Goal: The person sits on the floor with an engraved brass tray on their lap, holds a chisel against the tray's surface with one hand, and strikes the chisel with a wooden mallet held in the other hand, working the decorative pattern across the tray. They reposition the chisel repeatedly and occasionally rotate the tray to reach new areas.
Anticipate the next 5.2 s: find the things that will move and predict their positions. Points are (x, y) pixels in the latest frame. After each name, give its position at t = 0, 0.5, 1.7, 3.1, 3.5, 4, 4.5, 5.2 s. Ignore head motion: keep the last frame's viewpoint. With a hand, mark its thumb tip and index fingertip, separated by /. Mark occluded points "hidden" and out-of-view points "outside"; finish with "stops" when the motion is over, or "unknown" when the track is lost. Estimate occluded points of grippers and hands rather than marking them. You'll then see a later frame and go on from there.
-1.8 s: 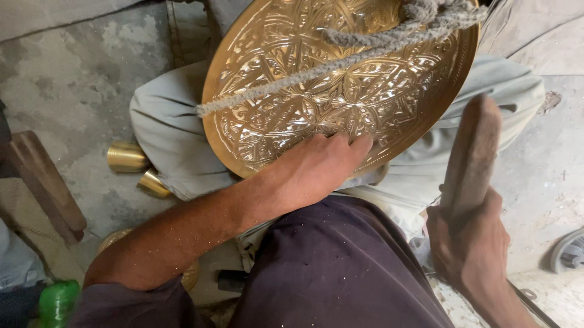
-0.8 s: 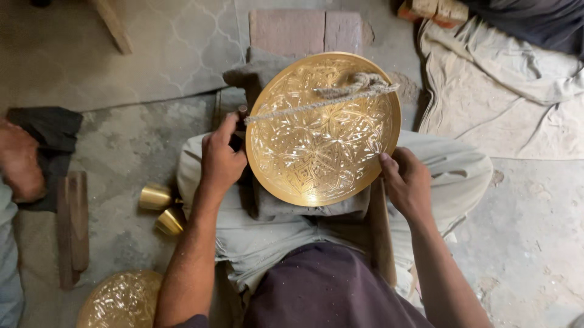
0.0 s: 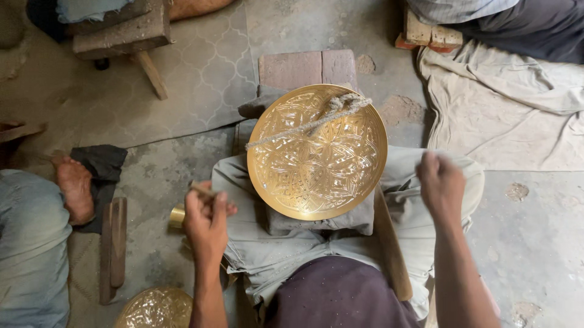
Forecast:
wooden stick mallet: (391, 244) (392, 229) (448, 149) (440, 173) (445, 157) (443, 174) (439, 182) (436, 189)
small metal chisel: (208, 193) (259, 205) (363, 169) (362, 176) (362, 174) (361, 176) (361, 179) (362, 181)
left hand: (224, 193)/(214, 183) (267, 207)/(260, 198) (374, 184)/(362, 172) (370, 188)/(360, 173) (370, 189)/(360, 171) (368, 192)/(358, 176) stops
right hand: (419, 143)/(415, 155) (379, 236)/(396, 210) (459, 160)/(462, 139) (462, 176)/(458, 163) (461, 178)/(461, 158) (463, 181)/(462, 164) (458, 191)/(458, 185) (456, 199)/(453, 187)

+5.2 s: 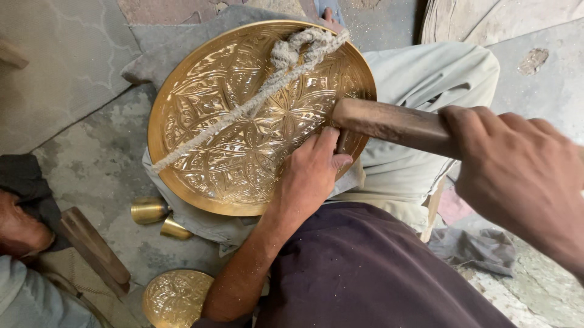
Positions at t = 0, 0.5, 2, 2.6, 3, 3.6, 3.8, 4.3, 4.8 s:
wooden stick mallet: (443, 134) (443, 138) (455, 124) (444, 148) (433, 154) (437, 149) (438, 147) (444, 144) (427, 164)
small metal chisel: (342, 140) (339, 142) (339, 143) (337, 147) (333, 151) stops
left hand: (351, 156)/(338, 130) (348, 158)/(336, 135) (344, 163)/(333, 141) (341, 167)/(331, 150) (339, 167)/(328, 149) (336, 171)/(327, 151) (333, 170)/(328, 149) (337, 171)/(327, 151) (335, 172)/(326, 155)
right hand: (470, 144)/(466, 121) (465, 148)/(469, 120) (458, 154)/(471, 118) (462, 159)/(462, 131) (459, 166)/(451, 144) (452, 167)/(452, 143) (451, 170)/(445, 145) (452, 169)/(461, 136) (451, 177)/(458, 145)

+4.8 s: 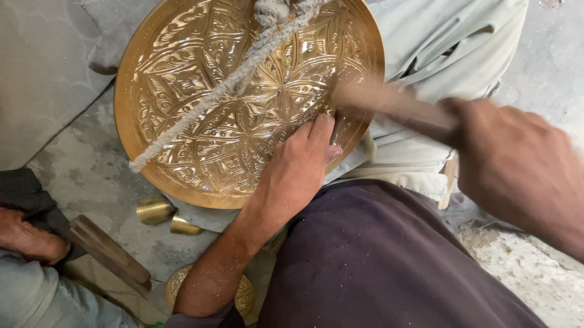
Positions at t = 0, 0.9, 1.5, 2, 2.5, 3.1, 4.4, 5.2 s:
engraved brass tray with rope across it: (249, 93) (249, 93) (249, 93) (249, 93) (249, 93) (260, 97) (275, 115) (279, 116)
wooden stick mallet: (443, 124) (450, 122) (453, 119) (449, 122) (444, 134) (415, 168) (382, 181) (382, 181)
small metal chisel: (337, 128) (336, 127) (335, 130) (335, 132) (336, 135) (142, 186) (214, 188) (218, 196)
left hand: (341, 146)/(329, 128) (337, 151)/(324, 133) (334, 152)/(323, 137) (331, 151)/(321, 139) (329, 152)/(321, 135) (174, 186)/(156, 179) (240, 185)/(223, 179) (239, 184)/(226, 186)
right hand: (473, 135)/(478, 97) (469, 138)/(478, 102) (465, 146)/(456, 105) (459, 148)/(469, 109) (460, 162)/(469, 130) (407, 139)/(415, 113) outside outside

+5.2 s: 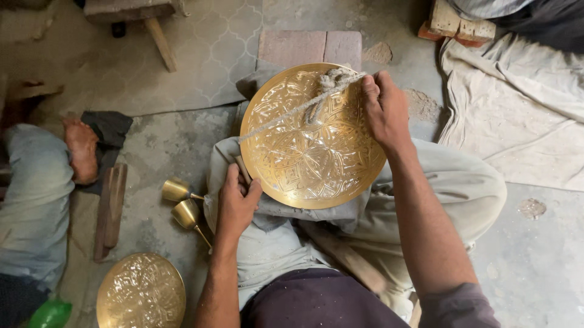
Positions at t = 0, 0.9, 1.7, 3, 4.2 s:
wooden stick mallet: (345, 255) (345, 255) (457, 258) (426, 108) (457, 151)
small metal chisel: (244, 175) (238, 181) (299, 136) (304, 145) (361, 168)
left hand: (261, 176)/(252, 173) (255, 188)/(249, 183) (313, 144)/(303, 133) (321, 134)/(314, 132) (365, 185)/(358, 169)
right hand: (360, 59)/(369, 77) (407, 165)/(404, 168) (464, 281)/(474, 272) (435, 117)/(424, 99) (469, 163)/(460, 146)

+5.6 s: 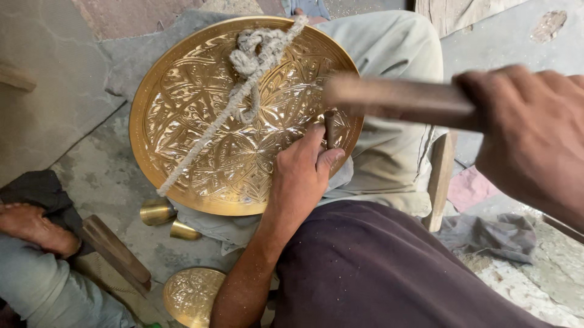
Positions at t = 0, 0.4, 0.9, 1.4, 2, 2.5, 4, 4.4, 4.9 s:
wooden stick mallet: (452, 107) (448, 119) (450, 116) (443, 120) (460, 102) (446, 112) (433, 144) (443, 123) (446, 120)
small metal chisel: (330, 129) (328, 135) (333, 133) (333, 135) (337, 135) (335, 134) (330, 145) (324, 144) (321, 145)
left hand: (341, 149)/(326, 134) (341, 150)/(324, 135) (344, 152)/(328, 130) (342, 153)/(329, 132) (343, 155)/(331, 136) (340, 158)/(326, 138) (335, 161)/(324, 143) (330, 165)/(317, 147) (328, 166)/(316, 150)
right hand: (484, 119)/(473, 81) (489, 117)/(482, 84) (489, 121)/(478, 92) (485, 122)/(468, 94) (481, 126)/(479, 83) (482, 133)/(484, 91) (474, 154)/(463, 134) (468, 149)/(459, 112) (466, 152)/(457, 121)

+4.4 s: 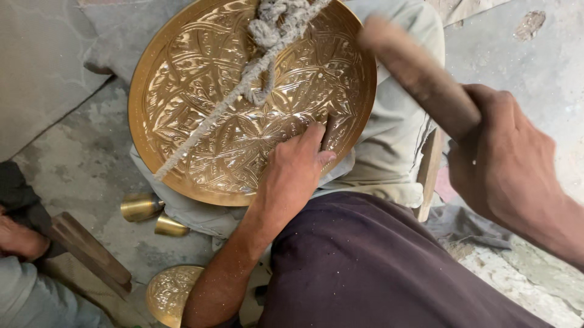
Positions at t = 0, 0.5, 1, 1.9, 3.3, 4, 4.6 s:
engraved brass tray with rope across it: (252, 95) (252, 95) (252, 95) (252, 95) (252, 95) (258, 109) (262, 105)
wooden stick mallet: (452, 109) (455, 106) (453, 116) (385, 177) (354, 176) (353, 128) (364, 161)
small metal chisel: (328, 131) (326, 133) (326, 135) (141, 190) (176, 199) (194, 187) (199, 185)
left hand: (335, 153)/(322, 134) (333, 154)/(320, 138) (332, 155)/(318, 140) (174, 189)/(147, 179) (180, 193)/(168, 178) (205, 182)/(197, 161) (212, 180)/(200, 162)
right hand: (473, 136)/(465, 100) (471, 139)/(462, 109) (466, 143)/(462, 110) (380, 164)/(398, 132) (354, 173)/(370, 138) (352, 158)/(382, 103) (359, 172)/(386, 122)

